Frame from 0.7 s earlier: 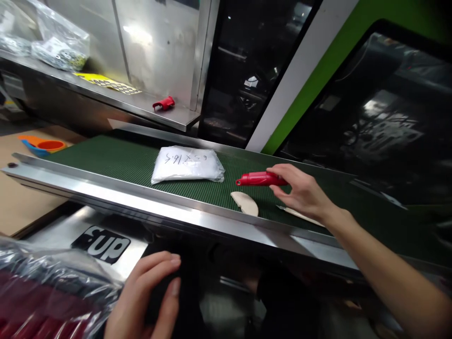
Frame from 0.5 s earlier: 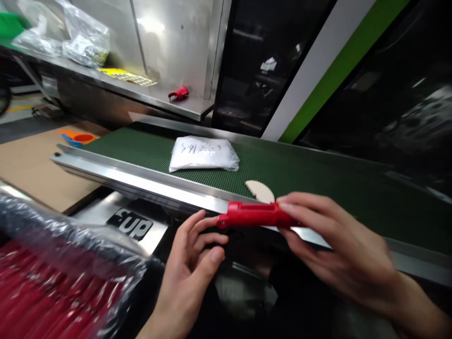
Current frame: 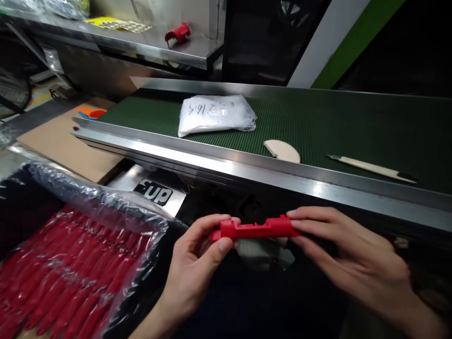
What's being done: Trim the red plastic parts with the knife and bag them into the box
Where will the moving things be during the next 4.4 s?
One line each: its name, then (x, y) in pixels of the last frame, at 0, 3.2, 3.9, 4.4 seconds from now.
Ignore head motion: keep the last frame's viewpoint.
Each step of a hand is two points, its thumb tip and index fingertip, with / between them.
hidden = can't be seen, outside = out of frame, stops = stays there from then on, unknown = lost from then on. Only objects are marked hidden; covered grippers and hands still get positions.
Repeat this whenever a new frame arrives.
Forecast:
red plastic part: (254, 229) (215, 258) (258, 252) (263, 247)
small clear plastic bag: hidden (243, 200) (279, 251) (294, 248)
left hand: (229, 239)/(226, 219) (252, 259)/(238, 244) (282, 256)/(266, 239) (266, 253)/(269, 231)
right hand: (302, 239)/(291, 228) (245, 213)/(247, 210) (289, 250)/(284, 246) (298, 255)/(294, 239)

